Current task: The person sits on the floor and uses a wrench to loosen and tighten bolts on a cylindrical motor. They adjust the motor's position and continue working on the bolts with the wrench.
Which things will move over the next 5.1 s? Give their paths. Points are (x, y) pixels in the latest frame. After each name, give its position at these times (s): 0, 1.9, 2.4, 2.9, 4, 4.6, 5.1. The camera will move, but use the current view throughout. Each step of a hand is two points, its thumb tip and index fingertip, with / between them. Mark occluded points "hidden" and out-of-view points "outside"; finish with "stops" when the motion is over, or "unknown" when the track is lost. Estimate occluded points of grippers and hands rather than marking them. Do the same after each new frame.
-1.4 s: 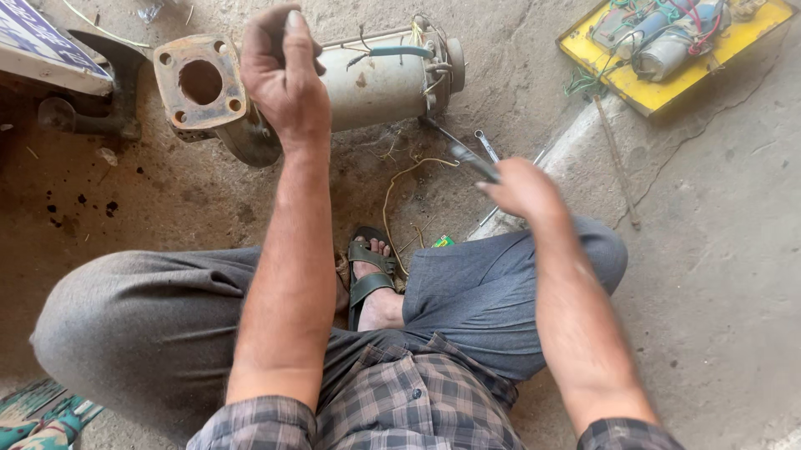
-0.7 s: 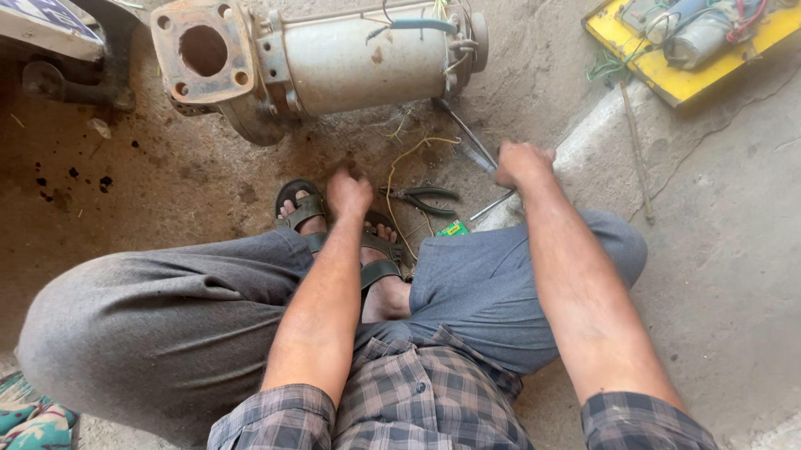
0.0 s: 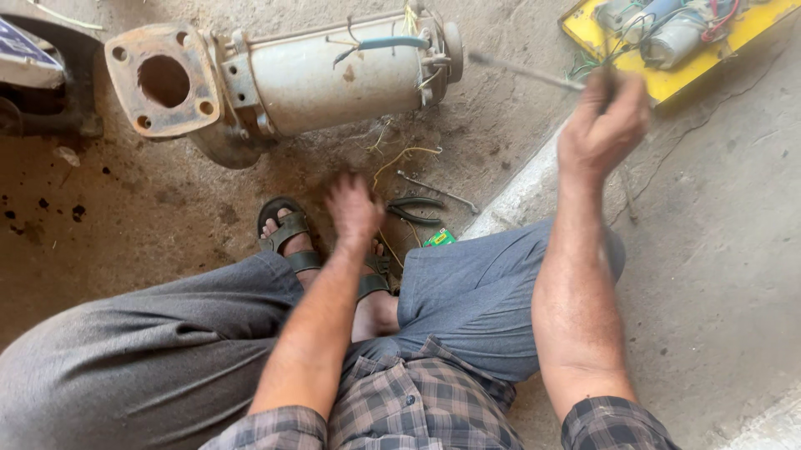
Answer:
grey cylindrical pump motor with rusty flange: (290, 85) (270, 39) (275, 45) (276, 39) (281, 48) stops
T-handle socket wrench: (557, 81) outside outside outside (479, 24) outside outside
left hand: (373, 198)/(361, 174) (432, 9)/outside (434, 2)/outside outside outside outside (599, 102)/(598, 85)
right hand: (602, 70)/(598, 83) outside outside outside (537, 17)/(546, 40) (536, 1)/(545, 15) (527, 4)/(542, 14)

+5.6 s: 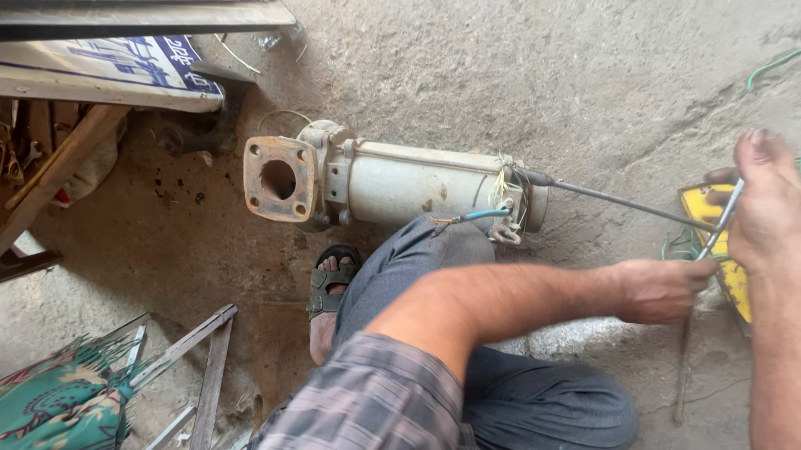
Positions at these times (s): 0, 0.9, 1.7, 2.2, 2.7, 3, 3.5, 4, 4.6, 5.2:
T-handle socket wrench: (645, 209) (654, 188) (656, 200) (651, 190) (661, 193) (655, 208) (657, 212) (657, 201) (652, 214) (646, 213)
left hand: (662, 310)/(648, 287) (703, 202)/(692, 192) (685, 213)/(688, 202) (716, 198)/(689, 189) (709, 202)/(696, 193) (694, 213)/(690, 205) (710, 207)/(689, 199) (698, 202)/(689, 193) (704, 215)/(686, 200) (689, 213)/(682, 199)
right hand: (774, 149)/(758, 153) (767, 192)/(735, 209) (737, 159)/(727, 153) outside/(751, 224) outside outside outside outside outside/(779, 155) outside

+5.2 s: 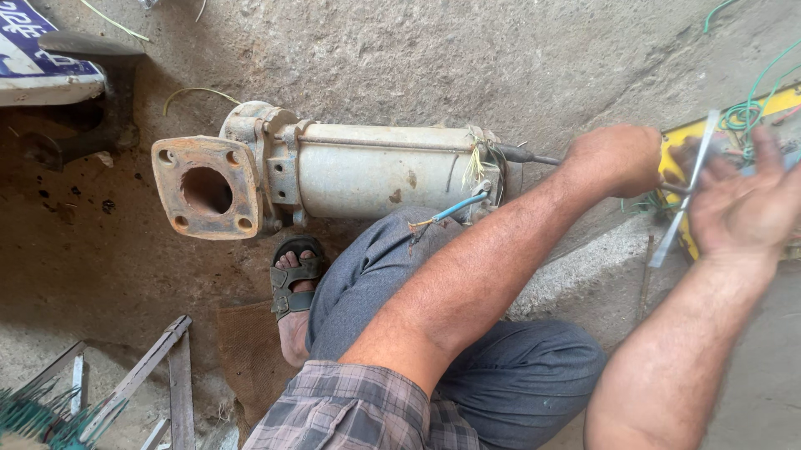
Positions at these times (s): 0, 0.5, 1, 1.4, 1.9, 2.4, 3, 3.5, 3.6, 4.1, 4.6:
grey cylindrical pump motor with rusty flange: (333, 171) (333, 171) (333, 171) (333, 171) (333, 171) (333, 171) (333, 171) (333, 171) (333, 171) (309, 187) (324, 198)
T-handle socket wrench: (603, 172) (593, 167) (639, 170) (634, 173) (629, 172) (627, 174) (617, 222) (607, 274) (587, 285) (542, 317) (482, 385)
left hand: (647, 175)/(639, 159) (640, 161)/(639, 161) (640, 163)/(637, 156) (638, 147)/(636, 143) (641, 164)/(637, 153) (651, 170)/(647, 157) (682, 89)/(690, 74) (626, 44)/(612, 68) (572, 51)/(564, 79) (431, 178)/(437, 160) (449, 170)/(440, 164)
right hand: outside/(759, 129) (698, 195)/(701, 177) (661, 178)/(656, 170) (647, 170)/(653, 171) (656, 169)/(659, 158) (650, 167)/(665, 157) (630, 225)/(643, 228) (602, 273)/(614, 269) (582, 277)/(594, 268) (546, 253)/(557, 243) (501, 170)/(512, 167)

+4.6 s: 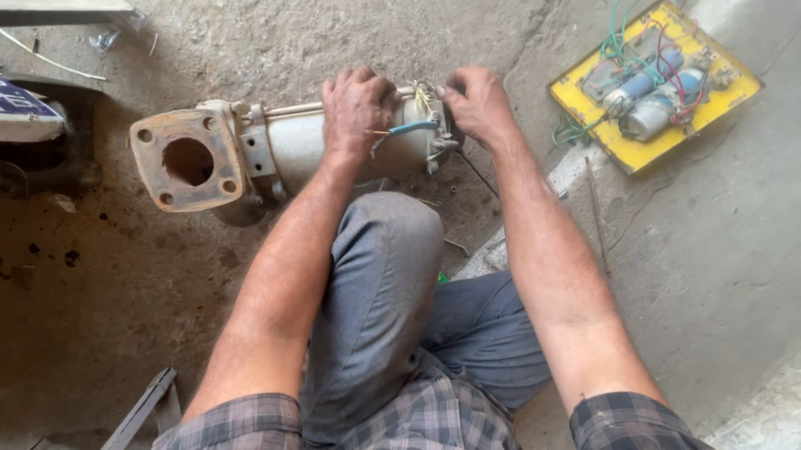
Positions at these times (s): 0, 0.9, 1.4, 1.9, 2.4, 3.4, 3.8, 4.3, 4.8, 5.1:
dark-handled pliers: hidden hidden hidden hidden hidden (513, 227) (503, 102) (481, 88) (470, 112) (476, 121)
left hand: (398, 98)/(390, 99) (397, 91)/(393, 91) (401, 100)/(400, 93) (398, 84)/(395, 80) (407, 112)/(431, 67) (405, 98)/(407, 88) (402, 111)/(409, 87) (406, 102)/(408, 90) (406, 108)/(399, 88) (395, 86)/(391, 81)
right hand: (438, 94)/(444, 96) (448, 88)/(452, 85) (459, 201)/(470, 189) (406, 258)/(411, 235) (413, 240)/(412, 232) (544, 239)/(537, 239) (522, 135)/(532, 111) (506, 107)/(522, 93) (481, 143)/(494, 119) (499, 132)/(484, 129)

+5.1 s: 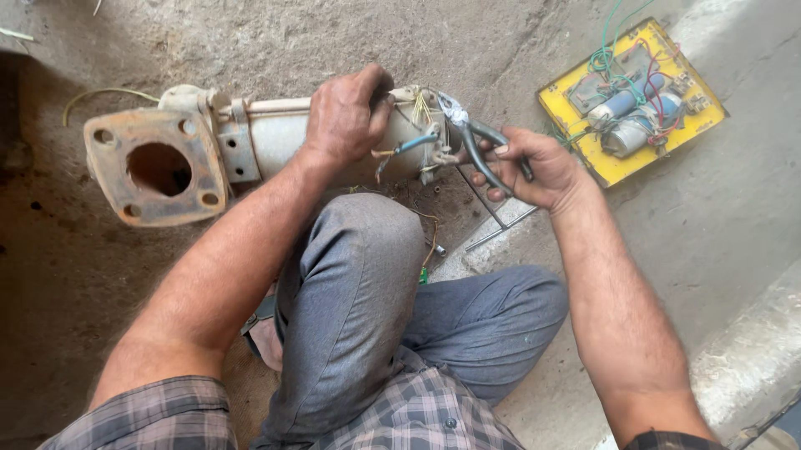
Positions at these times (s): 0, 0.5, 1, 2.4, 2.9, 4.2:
grey cylindrical pump motor with rusty flange: (275, 140) (290, 124) (295, 119) (267, 143) (269, 122) (271, 111)
dark-handled pliers: (476, 138) (466, 140) (457, 169) (439, 153) (434, 135) (434, 137)
left hand: (388, 91)/(383, 85) (386, 81)/(388, 71) (390, 81)/(392, 73) (406, 118)/(416, 98) (415, 110)/(421, 97) (420, 102)/(424, 79)
right hand: (499, 150)/(481, 144) (479, 172)/(484, 154) (445, 189)/(463, 174) (444, 167)/(430, 169) (441, 133)/(425, 144) (424, 158)/(438, 142)

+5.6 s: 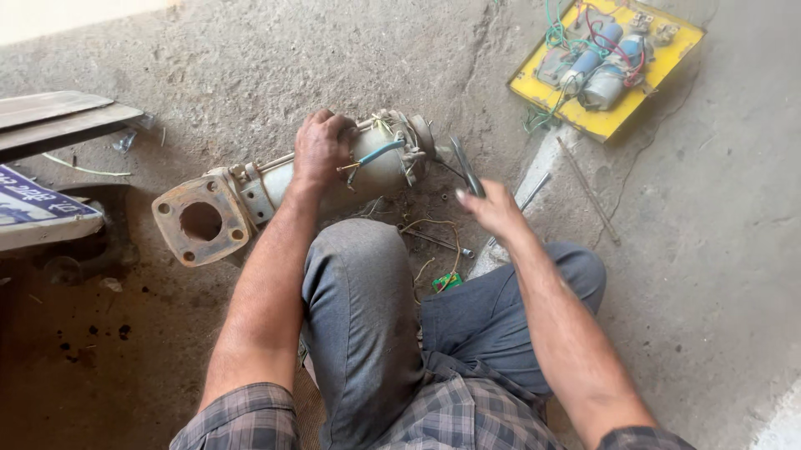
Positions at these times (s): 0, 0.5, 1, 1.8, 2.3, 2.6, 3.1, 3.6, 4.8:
grey cylindrical pump motor with rusty flange: (285, 184) (282, 192) (286, 192) (295, 186) (262, 153) (252, 102) (254, 79) stops
dark-handled pliers: (467, 169) (428, 266) (439, 260) (432, 150) (418, 190) (427, 198) (425, 209) (425, 210) (430, 216)
left hand: (361, 130)/(356, 126) (380, 144)/(384, 119) (358, 113)/(347, 112) (321, 181)/(308, 158) (211, 144)/(200, 139) (179, 71)/(173, 54) (227, 68)/(222, 56) (270, 160)/(233, 98) (268, 159)/(242, 110)
right hand: (455, 196)/(464, 204) (418, 274)/(421, 263) (432, 273)/(434, 259) (435, 178)/(447, 174) (418, 219)/(430, 212) (425, 221)/(438, 213) (427, 225)/(439, 220) (427, 229)/(438, 225) (399, 110)/(407, 104)

